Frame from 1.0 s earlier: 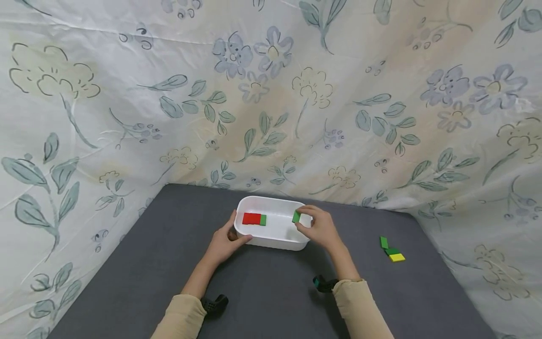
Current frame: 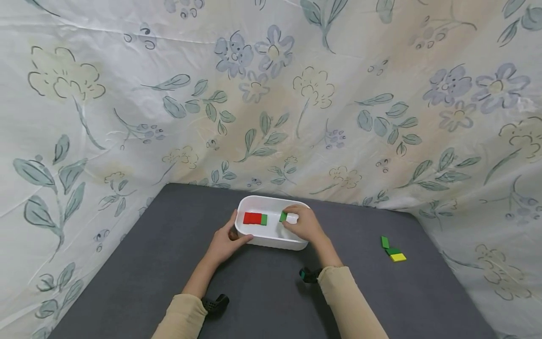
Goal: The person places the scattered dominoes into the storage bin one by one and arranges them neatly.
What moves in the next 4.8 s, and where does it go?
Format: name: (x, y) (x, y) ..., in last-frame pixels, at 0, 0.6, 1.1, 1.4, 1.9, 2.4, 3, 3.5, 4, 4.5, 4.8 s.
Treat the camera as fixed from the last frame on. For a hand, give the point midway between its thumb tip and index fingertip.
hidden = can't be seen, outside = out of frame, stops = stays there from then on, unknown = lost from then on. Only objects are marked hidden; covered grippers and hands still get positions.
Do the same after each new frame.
light green domino: (283, 217) (276, 217) (274, 219) (273, 220) stops
right hand: (284, 218) (278, 218) (277, 220) (275, 221) (273, 221) (271, 221) (275, 214) (307, 212) (339, 221) (365, 234) (379, 240)

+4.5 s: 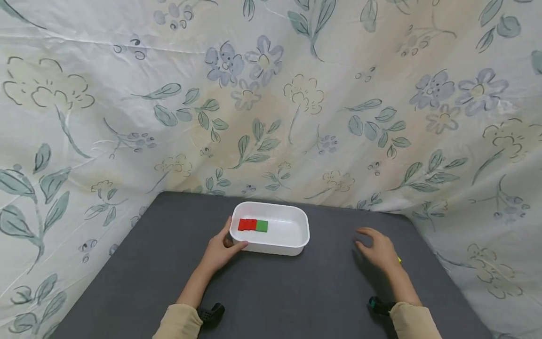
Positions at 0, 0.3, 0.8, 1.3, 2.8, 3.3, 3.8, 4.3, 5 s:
light green domino: (379, 244) (379, 244) (380, 244) (377, 243) (373, 249) (370, 248) (359, 241) (341, 237) (320, 230)
right hand: (360, 237) (374, 242) (385, 249) (382, 247) (377, 252) (374, 251) (363, 245) (344, 239) (323, 233)

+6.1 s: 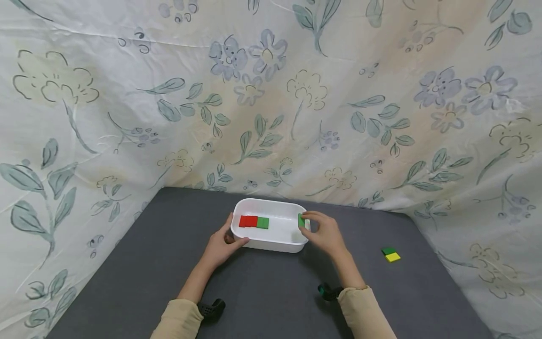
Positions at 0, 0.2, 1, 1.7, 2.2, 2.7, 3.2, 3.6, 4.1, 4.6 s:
light green domino: (302, 220) (296, 219) (283, 217) (276, 219) (274, 221) stops
right hand: (302, 224) (297, 223) (283, 219) (277, 223) (276, 224) (273, 224) (273, 223) (272, 223) (275, 217) (284, 213)

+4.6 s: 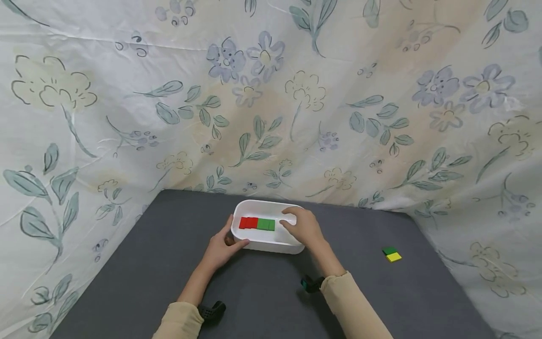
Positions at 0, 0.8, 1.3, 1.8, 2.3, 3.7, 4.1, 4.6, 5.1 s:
dark green domino: (390, 250) (390, 250) (390, 250) (390, 250) (390, 250) (385, 247) (376, 240) (366, 229) (354, 223)
right hand: (283, 218) (317, 223) (341, 235) (373, 245) (389, 251) (388, 249) (381, 242) (371, 232) (359, 224)

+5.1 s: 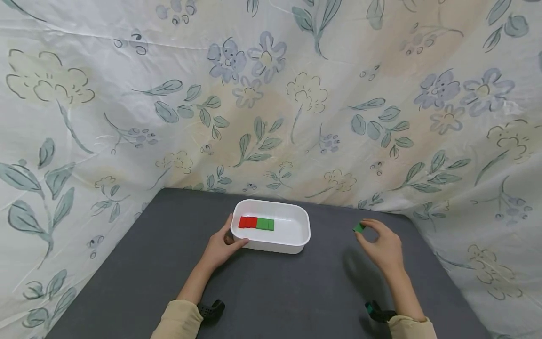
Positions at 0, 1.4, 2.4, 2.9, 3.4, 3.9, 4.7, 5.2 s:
dark green domino: (359, 228) (321, 222) (301, 218) (300, 223) (294, 222) (287, 221) (278, 225) (279, 227)
right hand: (362, 228) (322, 224) (303, 220) (302, 224) (295, 224) (287, 222) (279, 226) (280, 228)

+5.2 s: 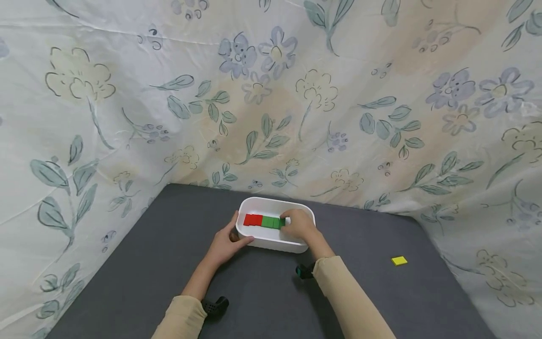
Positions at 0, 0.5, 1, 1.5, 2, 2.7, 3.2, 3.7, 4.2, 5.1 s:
right hand: (284, 224) (283, 226) (283, 223) (289, 222) (309, 227) (345, 241) (374, 249) (396, 255) (400, 259) (403, 260)

